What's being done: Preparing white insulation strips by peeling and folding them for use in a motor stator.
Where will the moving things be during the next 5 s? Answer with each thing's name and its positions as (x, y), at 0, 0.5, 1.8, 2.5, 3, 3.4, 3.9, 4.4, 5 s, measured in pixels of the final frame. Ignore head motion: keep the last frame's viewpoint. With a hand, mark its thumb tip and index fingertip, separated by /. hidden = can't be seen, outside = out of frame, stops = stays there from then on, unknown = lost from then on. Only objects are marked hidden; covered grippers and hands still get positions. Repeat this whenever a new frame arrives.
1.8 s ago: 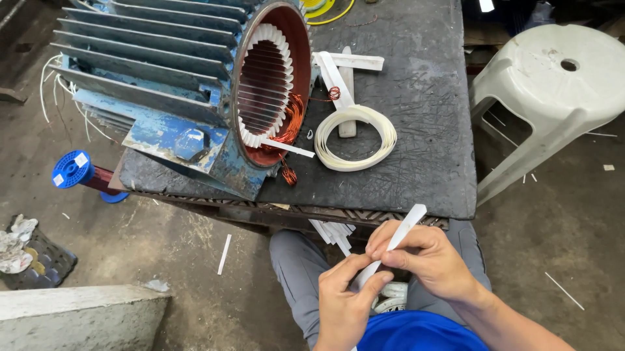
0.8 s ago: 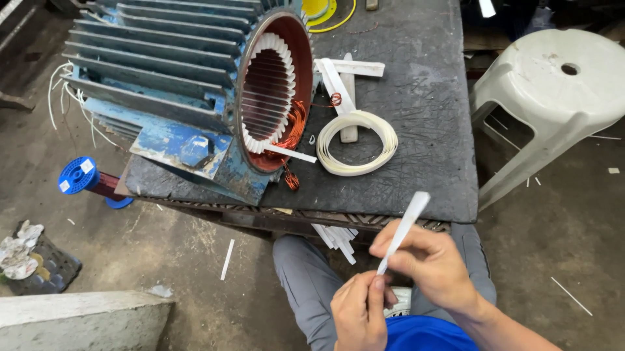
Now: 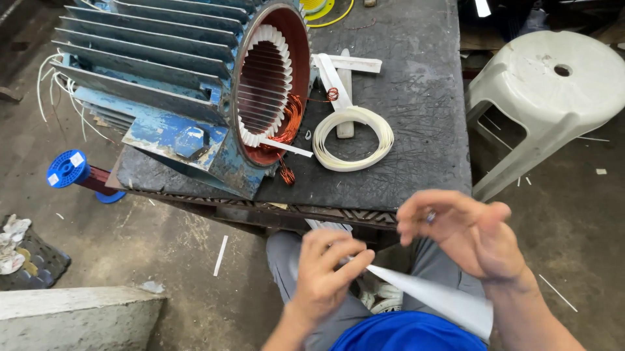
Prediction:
white insulation strip: (400, 282) (388, 175) (376, 210) (374, 222) (371, 223) (386, 230) (394, 226) (395, 230) (402, 229)
left hand: (356, 264)/(370, 253) (369, 261)/(368, 242) (379, 267)/(384, 269) (380, 261)/(385, 287) (380, 271)/(384, 299) (382, 263)/(389, 291) (384, 277)/(396, 288) (385, 253)/(396, 268) (391, 260)/(402, 271)
right hand: (501, 210)/(412, 204) (391, 254)/(387, 263) (384, 246)/(371, 248) (378, 250)/(374, 253) (379, 255)/(382, 266) (380, 260)/(372, 257) (388, 249)/(382, 248) (385, 254)/(373, 236) (394, 245)/(379, 248)

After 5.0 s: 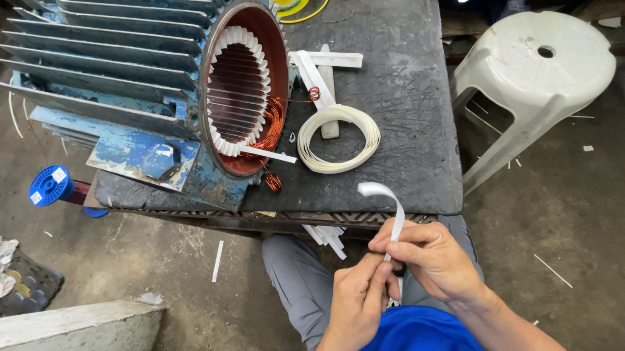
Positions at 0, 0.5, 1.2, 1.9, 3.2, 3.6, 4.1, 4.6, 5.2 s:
white insulation strip: (396, 230) (382, 245) (386, 259) (381, 259) (379, 260) (374, 246) (372, 254) (364, 259) (366, 261)
left hand: (388, 263)/(400, 273) (378, 265)/(397, 258) (383, 272)/(397, 271) (379, 273)/(392, 274) (372, 273)/(385, 275) (370, 255)/(382, 262) (368, 266)/(381, 264) (361, 272)/(368, 261) (365, 274)/(369, 262)
right hand: (389, 247)/(374, 250) (377, 258)/(365, 266) (389, 249)/(377, 255) (388, 242)/(378, 247) (381, 240)/(386, 241) (371, 249)/(374, 247) (379, 241)/(370, 247) (391, 267)/(363, 233) (370, 253)/(366, 256)

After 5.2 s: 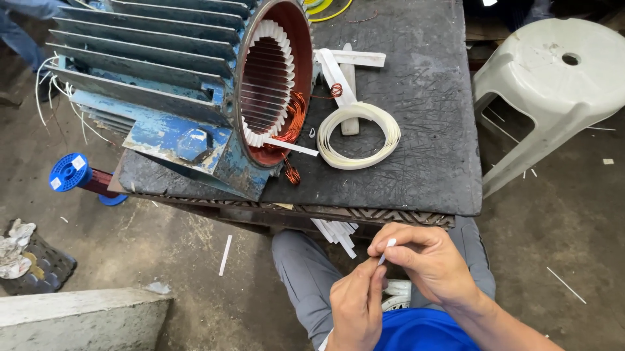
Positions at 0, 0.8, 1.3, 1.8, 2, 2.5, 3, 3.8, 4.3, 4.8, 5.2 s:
white insulation strip: (382, 258) (304, 250) hidden hidden hidden hidden hidden hidden hidden hidden hidden
white insulation strip: hidden hidden hidden hidden hidden hidden (349, 119) (323, 276) (325, 275) (326, 283) (330, 302)
left hand: (380, 271)/(385, 259) (262, 211)/(262, 205) (315, 225)/(306, 223) (321, 225)/(310, 217) (311, 238)/(297, 229) (315, 266)/(308, 256) (342, 268)/(339, 258) (391, 254)/(400, 246) (403, 261)/(389, 235) (414, 272)/(378, 235) (403, 256)/(413, 236)
right hand: (386, 251)/(382, 253) (341, 281)/(339, 285) (334, 225)/(349, 231) (325, 216)/(329, 202) (336, 243)/(335, 227) (348, 163)/(357, 160) (365, 148)/(367, 146) (421, 261)/(408, 247) (387, 254)/(382, 237) (394, 247)/(383, 245) (403, 244)/(386, 246)

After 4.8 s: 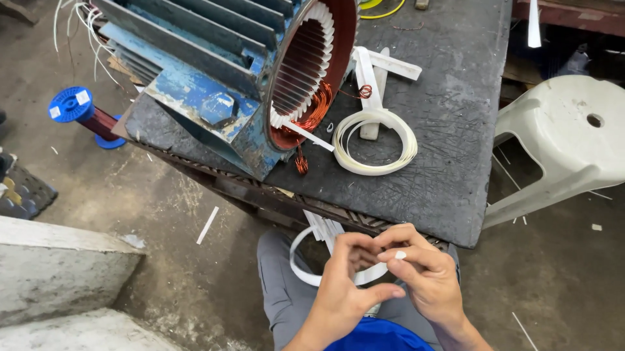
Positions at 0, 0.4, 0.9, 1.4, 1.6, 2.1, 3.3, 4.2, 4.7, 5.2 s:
white insulation strip: (314, 280) (315, 300) (324, 291) (326, 292) (323, 315) (327, 295) (325, 317) (396, 286) (401, 281) (413, 315)
left hand: (404, 290)/(376, 246) (397, 272)/(410, 256) (392, 266)/(407, 260) (392, 273)/(405, 270) (393, 275)/(406, 285) (377, 270)/(392, 279) (397, 284)/(405, 288) (383, 290)/(388, 304) (376, 296)/(382, 307) (402, 285)/(397, 277)
right hand: (390, 261)/(380, 257) (400, 261)/(383, 259) (394, 263)/(379, 255) (389, 268)/(384, 265) (395, 264)/(386, 260) (427, 264)/(422, 252) (427, 276)/(420, 271) (454, 254)/(452, 247) (467, 239)/(473, 235) (403, 292)/(392, 299)

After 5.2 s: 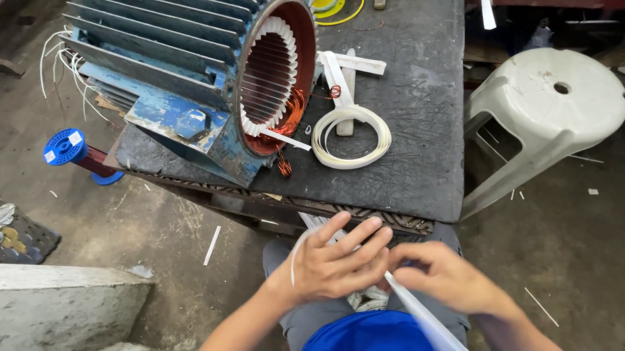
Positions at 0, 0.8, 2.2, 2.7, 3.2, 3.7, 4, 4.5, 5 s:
white insulation strip: (402, 294) (328, 225) (364, 232) (373, 238) (373, 261) (385, 243) (381, 260) (374, 265) (292, 293)
left hand: (387, 267)/(382, 261) (347, 248)/(354, 246) (357, 277)/(359, 288) (366, 264)/(375, 272) (367, 280)/(373, 290) (377, 257)/(385, 265) (375, 268)/(383, 276) (365, 280)/(375, 284) (280, 261)/(292, 262)
right hand: (391, 275)/(385, 283) (366, 255)/(364, 250) (360, 250)/(362, 254) (369, 253)/(367, 256) (388, 236)/(385, 233) (379, 249)/(371, 244) (387, 250)/(376, 244) (386, 246)/(380, 243) (410, 260)/(404, 257)

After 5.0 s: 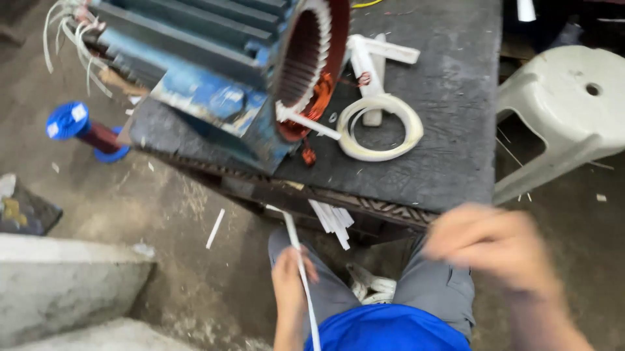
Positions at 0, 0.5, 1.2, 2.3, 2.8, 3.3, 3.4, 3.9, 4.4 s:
white insulation strip: hidden hidden hidden (379, 221) (369, 278) (385, 290) (385, 287) (329, 279) (329, 273)
left hand: (294, 250)/(306, 252) (300, 206)/(298, 202) (313, 220)/(301, 218) (356, 272)/(370, 257) (373, 242)/(392, 256) (387, 269)/(409, 279) (390, 265)/(413, 280) (402, 268)/(402, 249) (400, 272)/(398, 257)
right hand: (444, 259)/(438, 256) (344, 225)/(344, 214) (338, 256)/(348, 261) (415, 256)/(410, 261) (404, 276)/(390, 258) (402, 252)/(402, 254) (403, 256)/(402, 258) (404, 265)/(395, 249) (418, 261)/(406, 261)

